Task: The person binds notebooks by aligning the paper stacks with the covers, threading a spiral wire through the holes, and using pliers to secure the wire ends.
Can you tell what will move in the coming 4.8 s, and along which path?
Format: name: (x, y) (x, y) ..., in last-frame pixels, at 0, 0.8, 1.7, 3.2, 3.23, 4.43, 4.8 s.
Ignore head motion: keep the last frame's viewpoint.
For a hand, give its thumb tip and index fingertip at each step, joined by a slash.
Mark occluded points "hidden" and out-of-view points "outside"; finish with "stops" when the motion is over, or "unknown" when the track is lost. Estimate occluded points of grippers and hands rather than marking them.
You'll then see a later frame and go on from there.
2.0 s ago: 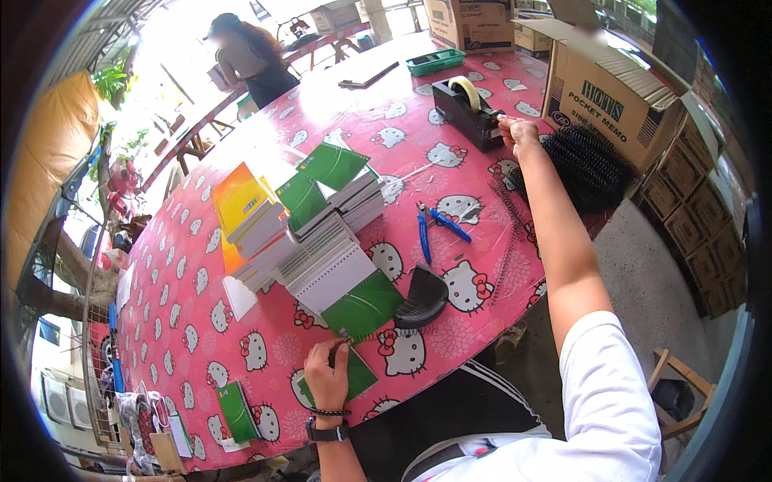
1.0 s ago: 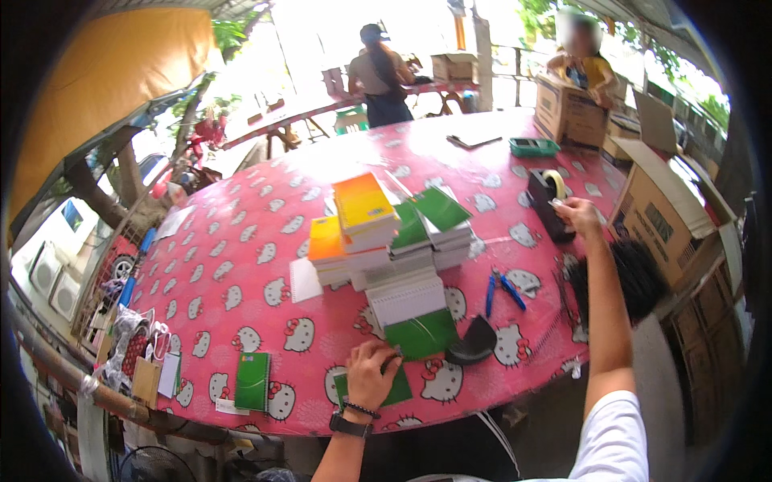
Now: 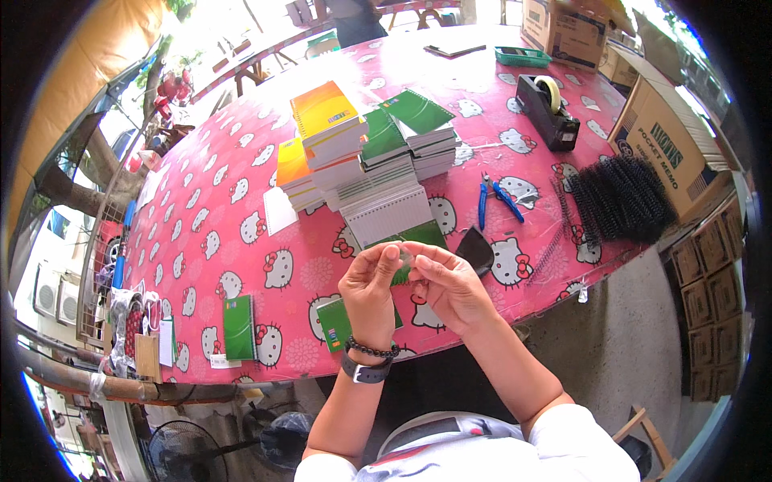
green pocket notebook: (355, 322) (355, 322) (355, 322) (360, 318) (361, 318) (333, 328) (333, 328)
piece of clear tape: hidden hidden hidden (570, 127) (571, 127) (424, 230) hidden
left hand: (394, 250)/(394, 244) (413, 268)/(403, 242) (372, 283)/(362, 264) (350, 330)/(329, 307) (350, 330)/(329, 306) (415, 261)/(422, 243) (356, 279)/(392, 312)
right hand: (422, 259)/(406, 245) (424, 264)/(403, 253) (581, 118)/(594, 104) (573, 125)/(576, 132) (573, 125)/(576, 131) (435, 273)/(414, 246) (436, 338)/(390, 320)

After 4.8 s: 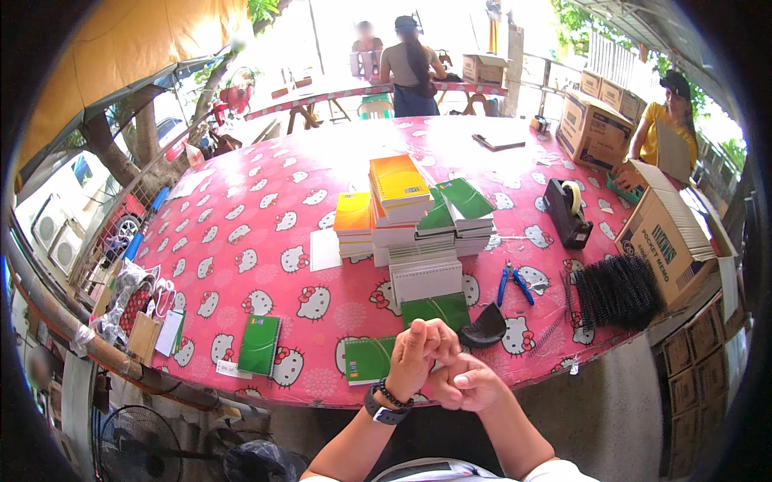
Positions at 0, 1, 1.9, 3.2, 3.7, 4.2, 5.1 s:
green pocket notebook: (373, 359) (392, 370) (394, 363) (407, 372) (405, 369) (413, 366) (433, 365)
black rubber pad: (485, 327) (485, 327) (485, 327) (477, 322) (449, 367) (426, 344) (448, 331)
black spiral wire: hidden (443, 342) (446, 363) (477, 380) (463, 383) (444, 371) (442, 362)
left hand: (411, 320)/(427, 354) (384, 376)/(372, 344) (411, 371)/(406, 362) (439, 385)/(431, 375) (417, 376)/(403, 363) (414, 374)/(390, 349) (427, 369)/(404, 354)
right hand: (461, 378)/(423, 361) (451, 346)/(448, 328) (433, 367)/(427, 349) (470, 344)/(479, 308) (465, 367)/(445, 355) (443, 361)/(423, 349) (448, 342)/(450, 310)

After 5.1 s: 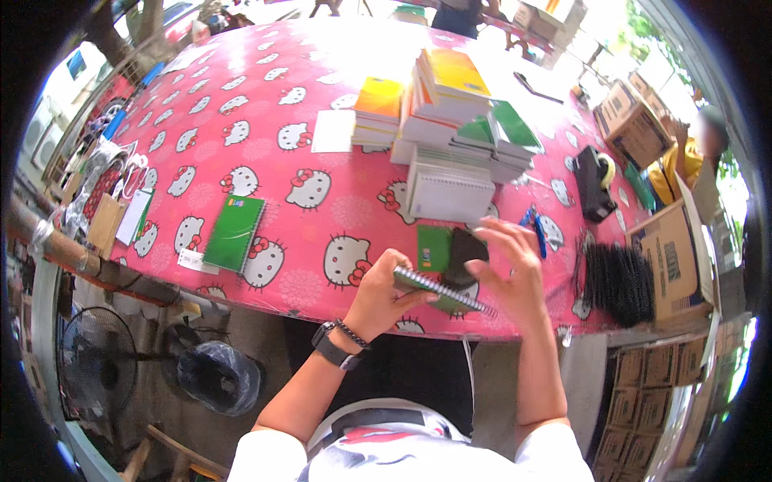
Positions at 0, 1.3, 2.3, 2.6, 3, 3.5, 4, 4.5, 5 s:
green pocket notebook: (437, 293) (391, 306) (378, 324) (220, 215) (225, 222) stops
green notebook cover with pages: (442, 248) (442, 248) (442, 248) (442, 248) (442, 248) (436, 252) (439, 199) (430, 238) (409, 265)
black rubber pad: (464, 257) (466, 258) (466, 258) (462, 257) (448, 260) (532, 264) stops
black spiral wire: (446, 292) (380, 288) (370, 302) (242, 223) stops
left hand: (428, 295)/(406, 271) (388, 293)/(376, 282) (360, 300)/(350, 297) (193, 239)/(190, 237) (215, 246)/(194, 241) (411, 260)/(403, 220) (397, 225)/(385, 201) (395, 254)/(391, 227) (390, 269)/(396, 237)
right hand: (462, 270)/(475, 233) (387, 291)/(390, 277) (368, 311)/(374, 288) (437, 269)/(450, 233) (459, 247)/(464, 234) (444, 264)/(454, 230) (453, 196)/(458, 179) (447, 242)/(457, 230) (421, 248)/(428, 237)

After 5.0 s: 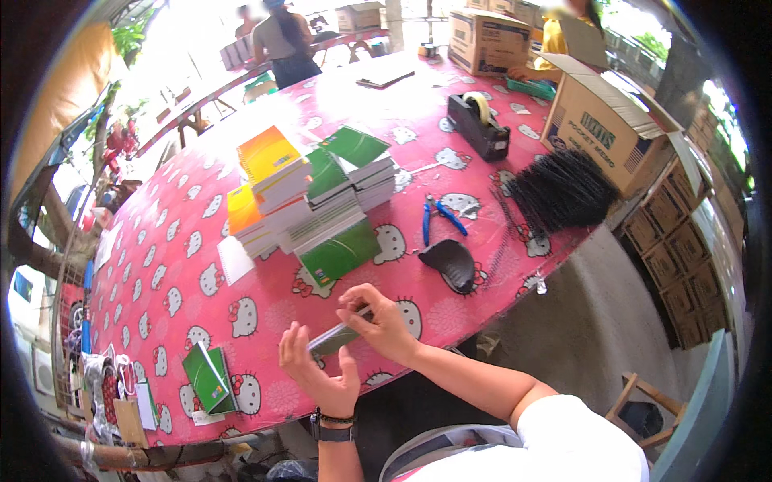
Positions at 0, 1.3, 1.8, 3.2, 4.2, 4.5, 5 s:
green notebook cover with pages: (338, 336) (364, 317) (364, 321) (348, 337) stops
black rubber pad: (450, 264) (450, 264) (450, 264) (450, 264) (420, 291) (405, 321) (387, 314)
black spiral wire: hidden (429, 287) (418, 292) (424, 314) (440, 319) (433, 329) (435, 328)
left hand: (329, 347)/(308, 325) (375, 314)/(375, 302) (374, 318)/(374, 307) (396, 328)/(389, 316) (392, 330)/(383, 316) (367, 340)/(355, 335) (369, 339)/(343, 319)
right hand: (342, 314)/(343, 301) (418, 295)/(404, 280) (408, 300)/(397, 291) (413, 287)/(398, 258) (431, 321)/(408, 275) (429, 319)/(396, 308) (402, 309)/(377, 308)

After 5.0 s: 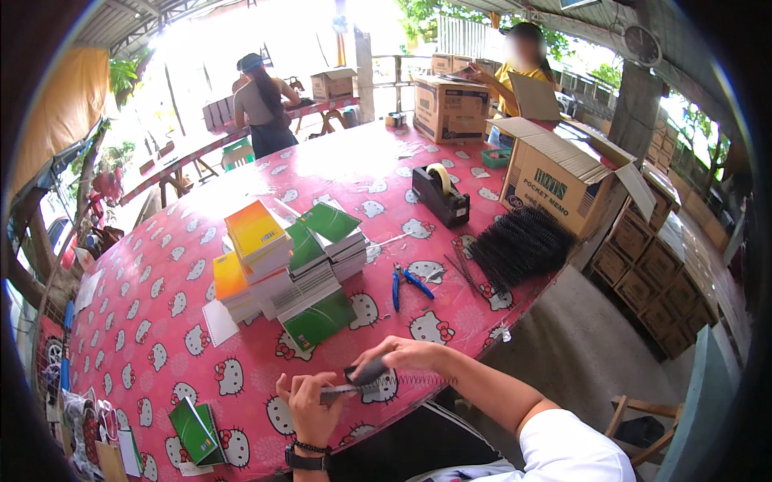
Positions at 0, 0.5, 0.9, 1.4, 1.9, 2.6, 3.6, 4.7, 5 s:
green notebook cover with pages: (337, 390) (344, 388) (351, 388) (349, 387) (346, 385) (348, 384) stops
black rubber pad: (368, 370) (371, 373) (374, 365) (374, 352) (378, 393) (386, 386) (400, 359) (392, 359) (383, 370)
black spiral wire: (413, 381) (418, 384) (403, 383) (391, 378) hidden hidden (412, 382) (409, 383) (405, 382)
left hand: (352, 395)/(328, 377) (348, 393)/(315, 372) (354, 391)/(326, 381) (347, 385)/(328, 379) (341, 384)/(326, 377) (344, 385)/(328, 381) (351, 390)/(325, 385) (360, 380)/(356, 371) (356, 382)/(353, 373)
right hand: (381, 365)/(358, 367) (386, 371)/(359, 371) (377, 372)/(364, 365) (385, 385)/(359, 346) (396, 413)/(364, 391) (400, 409)/(376, 386) (413, 348)/(394, 357) (401, 393)/(378, 370) (403, 405)/(372, 386)

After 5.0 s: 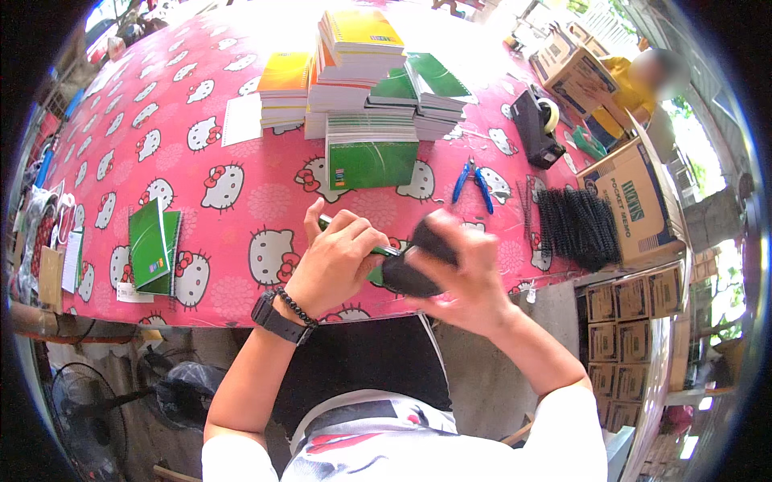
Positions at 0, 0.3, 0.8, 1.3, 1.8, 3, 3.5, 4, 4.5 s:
green notebook cover with pages: (374, 255) (372, 262) (365, 266) (371, 273) (363, 264) (375, 264) (368, 268) (342, 283) (264, 255)
black rubber pad: (422, 259) (464, 239) (450, 241) (418, 253) (414, 255) (423, 204) (448, 222) stops
black spiral wire: (441, 287) (441, 284) (432, 299) (430, 293) (402, 282) (386, 267) (368, 250) (345, 278) (263, 234)
left hand: (378, 257)/(383, 246) (372, 264)/(382, 253) (402, 286)/(398, 272) (370, 279)/(363, 266) (366, 268)/(337, 205) (370, 270)/(339, 242) (354, 256)/(346, 245) (342, 279)/(332, 274) (212, 230)/(217, 228)
right hand: (417, 310)/(406, 272) (453, 279)/(471, 209) (463, 258)/(448, 230) (433, 261)/(413, 248) (427, 257)/(400, 246) (414, 227)/(433, 189) (373, 267)/(372, 237) (334, 294)/(350, 266) (341, 270)/(354, 209)

